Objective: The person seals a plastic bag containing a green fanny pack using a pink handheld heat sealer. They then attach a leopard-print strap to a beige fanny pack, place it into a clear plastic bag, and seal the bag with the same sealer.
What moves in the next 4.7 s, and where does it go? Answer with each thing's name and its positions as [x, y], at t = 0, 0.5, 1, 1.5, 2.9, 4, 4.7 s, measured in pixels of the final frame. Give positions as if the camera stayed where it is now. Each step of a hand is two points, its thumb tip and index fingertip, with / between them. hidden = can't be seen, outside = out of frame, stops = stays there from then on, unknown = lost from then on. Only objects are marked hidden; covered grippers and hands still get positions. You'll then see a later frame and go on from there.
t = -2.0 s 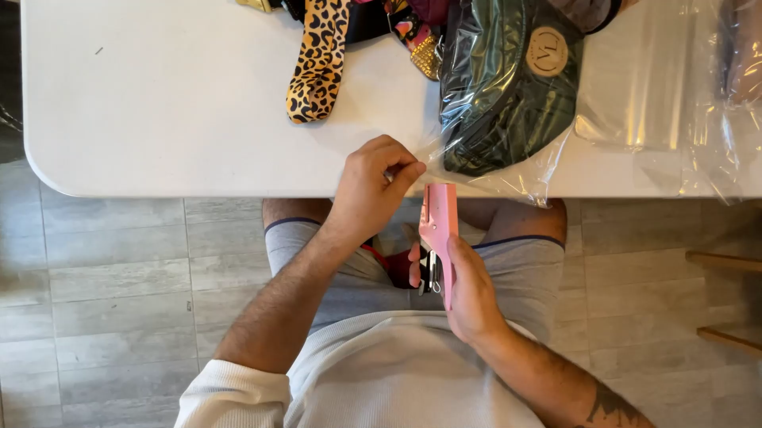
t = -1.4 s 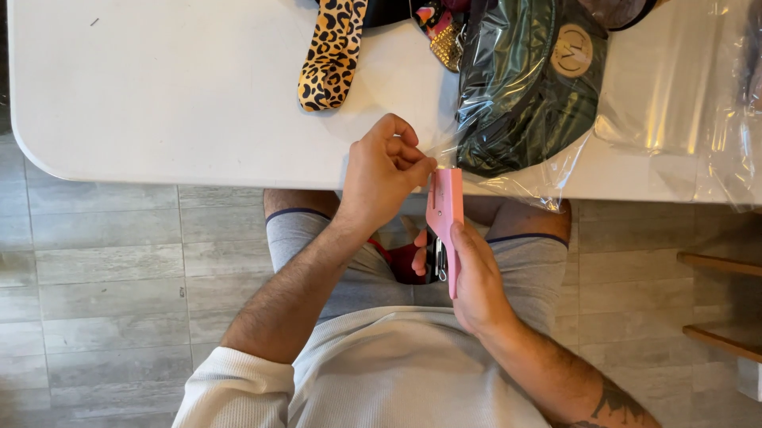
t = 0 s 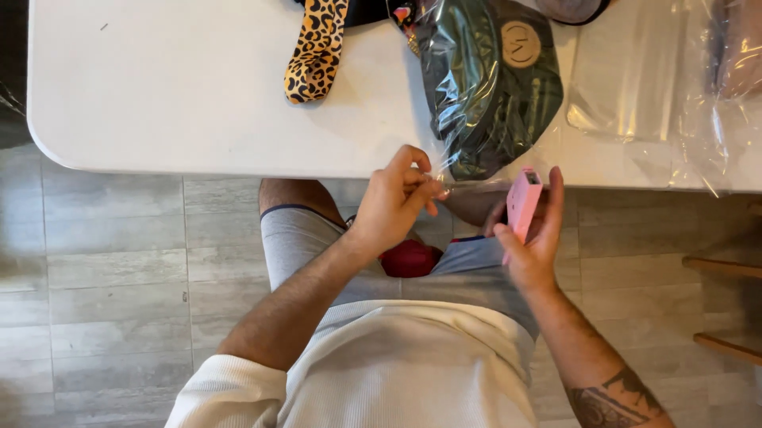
pink handheld sealer: [522, 209] [550, 190] [541, 168] [534, 165] [535, 178] [455, 238] [452, 226]
green fanny pack in clear plastic bag: [491, 89] [489, 91] [466, 92] [466, 91] [471, 83] [473, 91] [473, 95]
left hand: [435, 183]/[430, 173] [454, 203]/[450, 205] [435, 182]/[434, 195] [429, 195]/[418, 187] [437, 190]/[432, 195] [430, 194]/[413, 186] [428, 194]/[414, 188]
right hand: [494, 223]/[552, 168] [532, 203]/[540, 173] [524, 183]/[532, 156] [519, 185]/[539, 149] [527, 201]/[539, 158] [447, 257]/[438, 244] [443, 249]/[440, 214]

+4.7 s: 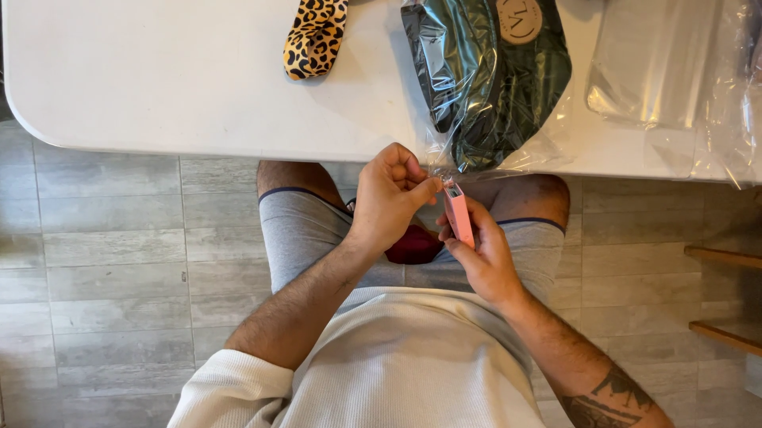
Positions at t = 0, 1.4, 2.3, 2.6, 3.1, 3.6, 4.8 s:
pink handheld sealer: [458, 216] [459, 222] [542, 195] [532, 226] [445, 226] [448, 226] [476, 227]
right hand: [449, 241]/[446, 203] [451, 239]/[450, 212] [516, 213]/[517, 164] [502, 245]/[509, 202] [434, 247]/[444, 204] [436, 247]/[443, 209] [453, 251]/[449, 193]

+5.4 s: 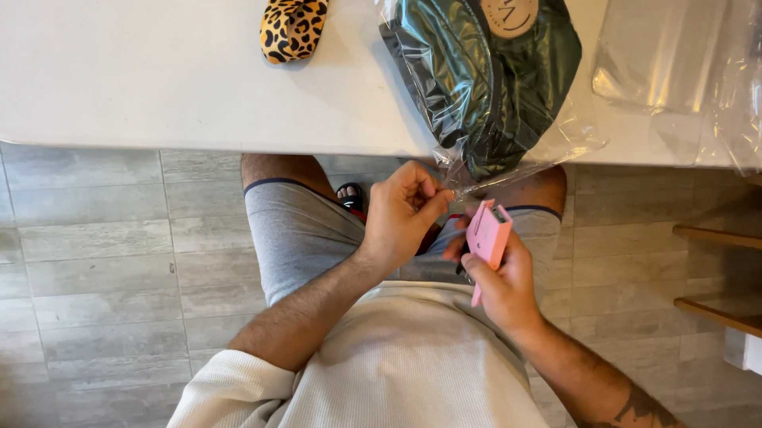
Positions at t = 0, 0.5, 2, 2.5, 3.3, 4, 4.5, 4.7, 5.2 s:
pink handheld sealer: [487, 240] [465, 231] [465, 223] [461, 227] [629, 131] [536, 225] [531, 208] stops
green fanny pack in clear plastic bag: [482, 77] [486, 79] [490, 82] [488, 80] [501, 62] [526, 60] stops
left hand: [445, 194]/[426, 198] [446, 193]/[426, 197] [446, 193]/[428, 205] [435, 185]/[413, 195] [483, 177]/[464, 177] [507, 171]/[488, 169] stops
right hand: [464, 260]/[466, 214] [453, 251]/[459, 211] [449, 242]/[455, 208] [452, 247]/[453, 216] [599, 144]/[598, 111] [516, 248]/[518, 221] [511, 231]/[528, 186] [509, 232]/[523, 186] [509, 232]/[521, 188]

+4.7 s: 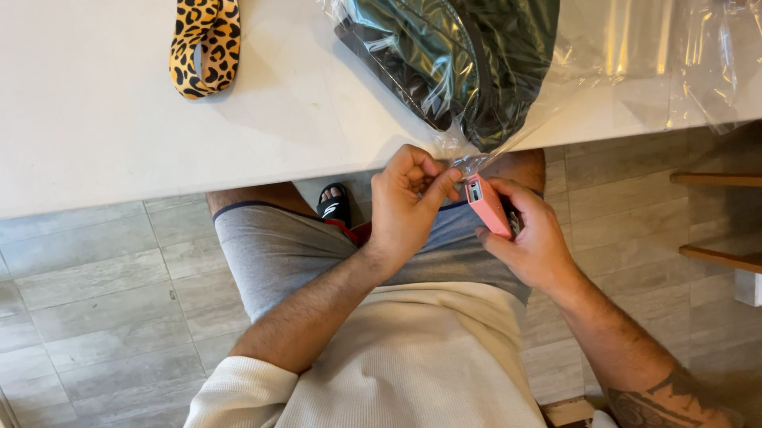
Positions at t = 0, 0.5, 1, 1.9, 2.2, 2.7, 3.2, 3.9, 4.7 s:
pink handheld sealer: [488, 207] [487, 206] [485, 210] [477, 204] [474, 203] [483, 228] [697, 36] [665, 40] [665, 40]
green fanny pack in clear plastic bag: [460, 50] [460, 51] [462, 51] [460, 52] [460, 54] [448, 46] [456, 34] [501, 106] outside
left hand: [458, 172]/[438, 177] [457, 174]/[436, 177] [454, 177]/[434, 178] [451, 178]/[429, 178] [447, 177]/[427, 178] [435, 177]/[417, 179] [467, 165]/[458, 188] [547, 281]/[527, 274] [500, 275]/[497, 266]
right hand: [475, 232]/[483, 181] [474, 232]/[480, 185] [471, 236]/[476, 187] [470, 230]/[474, 181] [477, 227]/[479, 169] [481, 257]/[497, 190] [659, 77]/[736, 18] [576, 198]/[537, 150] outside

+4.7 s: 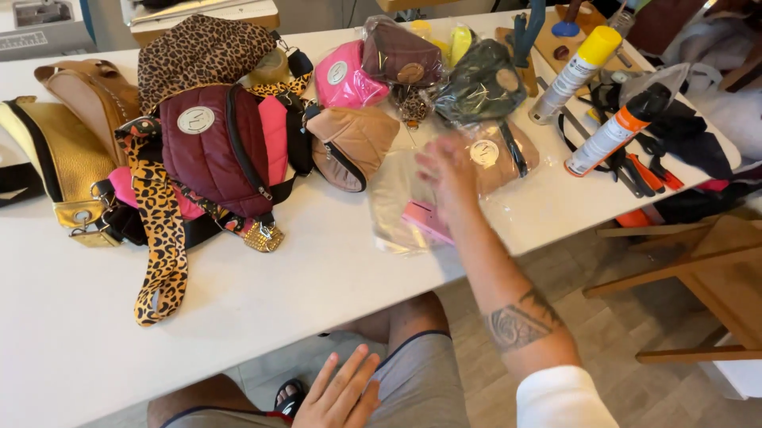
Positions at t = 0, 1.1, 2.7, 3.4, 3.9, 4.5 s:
beige fanny pack: [351, 145] [363, 122] [408, 380] [383, 414] outside outside
leopard-print strap: hidden [294, 118] outside outside outside outside
left hand: [379, 394]/[378, 388] [311, 386]/[310, 378] outside/[255, 344] outside outside outside
right hand: [434, 143]/[436, 141] [377, 100]/[401, 52] [413, 337]/[372, 247] outside/[342, 387] outside outside

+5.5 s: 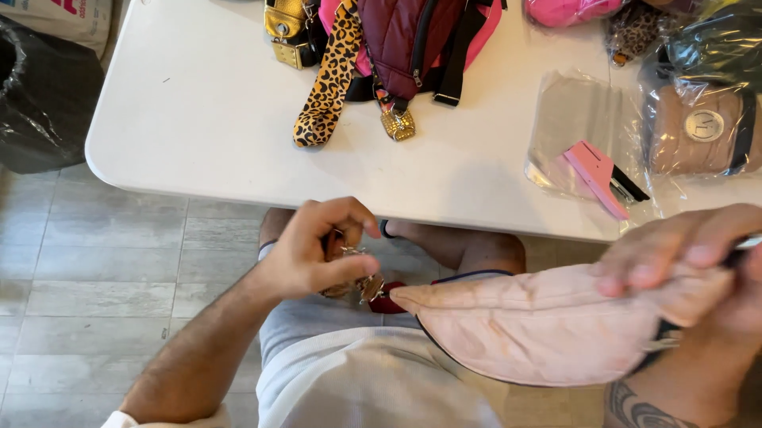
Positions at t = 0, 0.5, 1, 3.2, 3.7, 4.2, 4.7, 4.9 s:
beige fanny pack: [554, 327] [555, 331] [506, 330] [470, 340] [441, 295] [424, 283] [403, 331] [408, 321]
leopard-print strap: [345, 271] [345, 330] [352, 276] hidden [286, 56] [302, 66] stops
left hand: [378, 263]/[377, 243] [382, 337]/[391, 338] [424, 346]/[402, 333] unknown
right hand: [746, 261]/[694, 263] [667, 246]/[651, 249] [449, 352]/[438, 312] [527, 307]/[512, 311] [536, 225]/[526, 240] [510, 209]/[518, 186] [490, 405]/[450, 290] [462, 337]/[487, 262]

